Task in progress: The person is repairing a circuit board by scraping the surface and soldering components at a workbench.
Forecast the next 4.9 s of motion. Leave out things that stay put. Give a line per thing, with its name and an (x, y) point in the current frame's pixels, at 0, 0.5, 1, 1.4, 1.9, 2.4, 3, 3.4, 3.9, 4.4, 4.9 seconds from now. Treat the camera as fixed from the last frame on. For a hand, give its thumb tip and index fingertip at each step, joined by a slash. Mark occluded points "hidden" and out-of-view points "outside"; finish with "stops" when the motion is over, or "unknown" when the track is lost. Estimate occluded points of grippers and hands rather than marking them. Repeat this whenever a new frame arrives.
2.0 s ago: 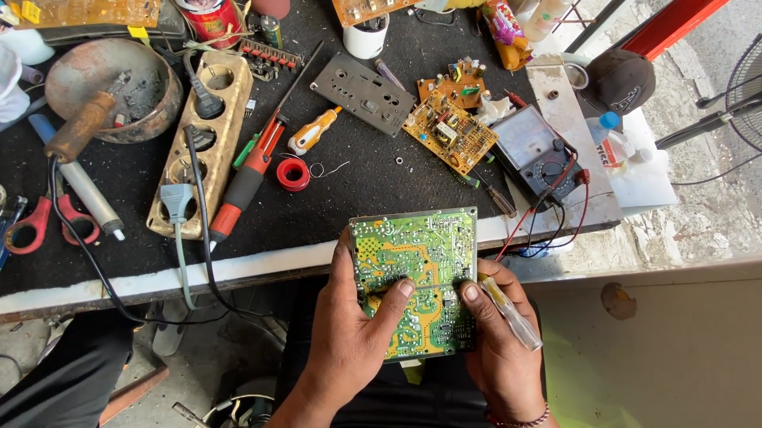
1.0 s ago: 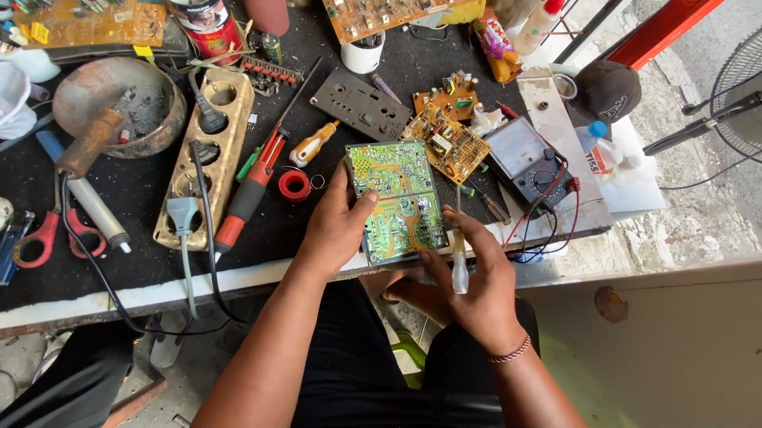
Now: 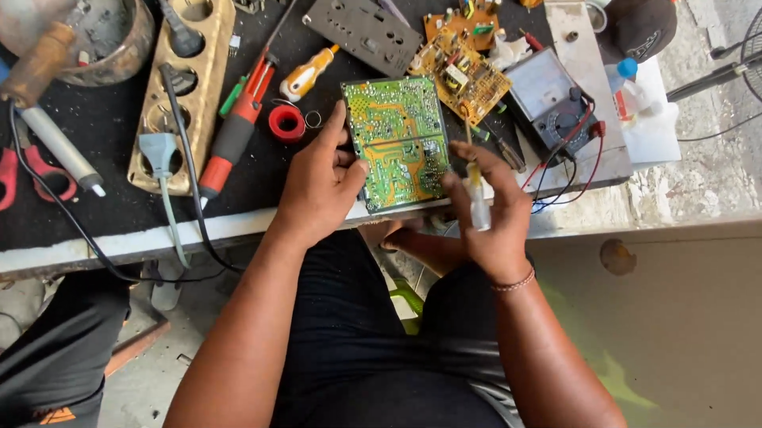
small screwdriver with clear yellowish handle: (475, 182) (473, 157) (461, 168) (466, 166) (469, 157) (467, 156) (474, 156) (459, 157) (458, 157) (474, 154) (458, 157)
left hand: (362, 163)/(338, 103) (364, 168)/(368, 112) (367, 164)/(371, 113) (369, 162)/(372, 113) (368, 161)/(372, 112) (368, 162)/(374, 112) (368, 163)/(373, 112) (368, 162)/(373, 113) (368, 165)/(374, 115) (369, 164)/(374, 115) (370, 164)/(383, 125)
right hand: (442, 178)/(455, 148) (442, 144)/(441, 132) (438, 160)/(441, 154) (441, 155)/(440, 159) (440, 145)/(436, 154) (441, 144)/(435, 150) (449, 144)/(444, 147) (432, 150)/(431, 153) (431, 149)/(431, 155) (445, 141)/(442, 152) (433, 152)/(433, 148)

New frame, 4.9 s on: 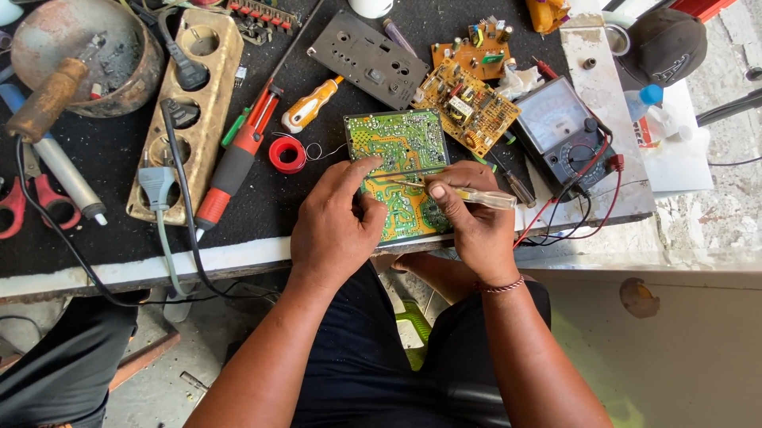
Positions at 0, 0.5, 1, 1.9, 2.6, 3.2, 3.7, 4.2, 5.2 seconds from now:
small screwdriver with clear yellowish handle: (460, 193) (457, 191) (458, 191) (467, 184) (486, 176) stops
left hand: (368, 197)/(382, 159) (367, 197)/(381, 160) (368, 197)/(381, 159) (368, 197)/(380, 159) (376, 194)/(381, 153) (366, 189)/(331, 123) (385, 180)/(342, 127) (380, 182)/(346, 126) (369, 192)/(344, 125)
right hand: (433, 187)/(434, 182) (429, 183)/(429, 179) (432, 181)/(431, 180) (441, 172)/(436, 178) (467, 166)/(466, 146) (439, 183)/(473, 143) (439, 186)/(470, 151) stops

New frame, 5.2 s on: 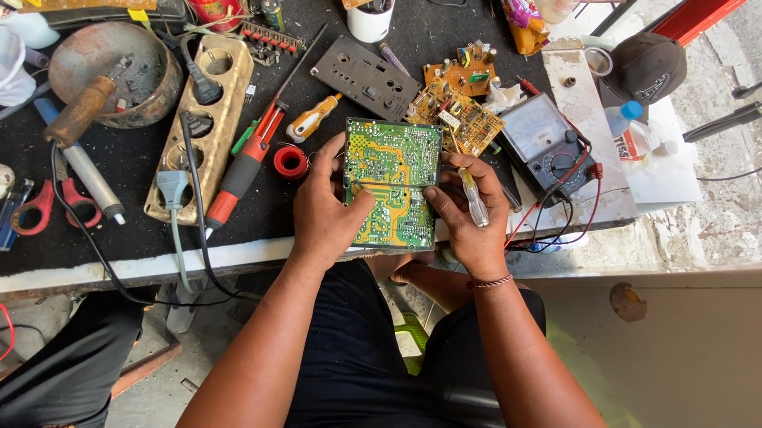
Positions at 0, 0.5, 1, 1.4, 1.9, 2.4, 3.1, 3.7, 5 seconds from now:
small screwdriver with clear yellowish handle: (468, 183) (468, 183) (466, 182) (465, 181) (462, 180) (462, 180) (461, 179) (463, 179) (455, 205)
left hand: (364, 195)/(342, 135) (379, 195)/(343, 134) (371, 192)/(340, 135) (369, 184)/(341, 135) (373, 184)/(339, 135) (369, 189)/(339, 135) (374, 188)/(339, 136) (369, 187)/(341, 135) (370, 178)/(342, 137)
right hand: (428, 191)/(451, 159) (427, 190)/(449, 159) (426, 190)/(450, 159) (426, 189)/(448, 157) (425, 188)/(446, 156) (426, 187)/(445, 156) (424, 187)/(445, 155) (425, 188)/(449, 154) (418, 204)/(429, 198)

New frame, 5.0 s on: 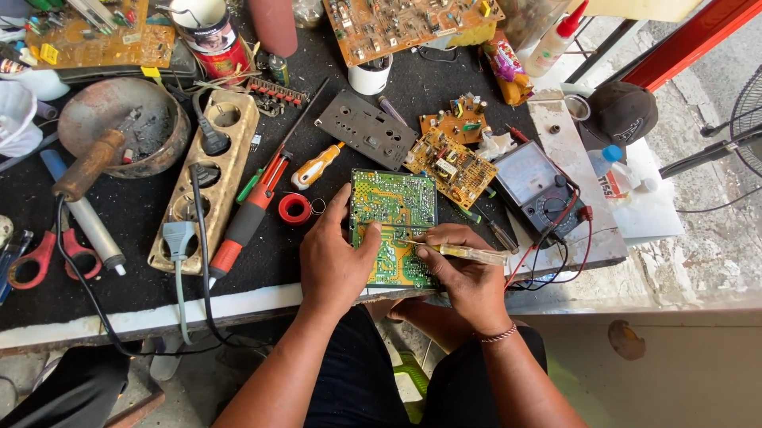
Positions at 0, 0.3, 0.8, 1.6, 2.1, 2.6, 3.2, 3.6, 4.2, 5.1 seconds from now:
small screwdriver with clear yellowish handle: (457, 251) (456, 250) (455, 246) (455, 249) (459, 247) (459, 244) (461, 233) (459, 224) (457, 214) (454, 209)
right hand: (421, 250)/(431, 243) (416, 250)/(426, 245) (416, 246)/(425, 241) (416, 251)/(426, 244) (416, 249)/(426, 243) (421, 244)/(431, 238) (426, 234)/(436, 231) (426, 230)/(435, 227) (424, 221)/(433, 218) (418, 220)/(428, 217)

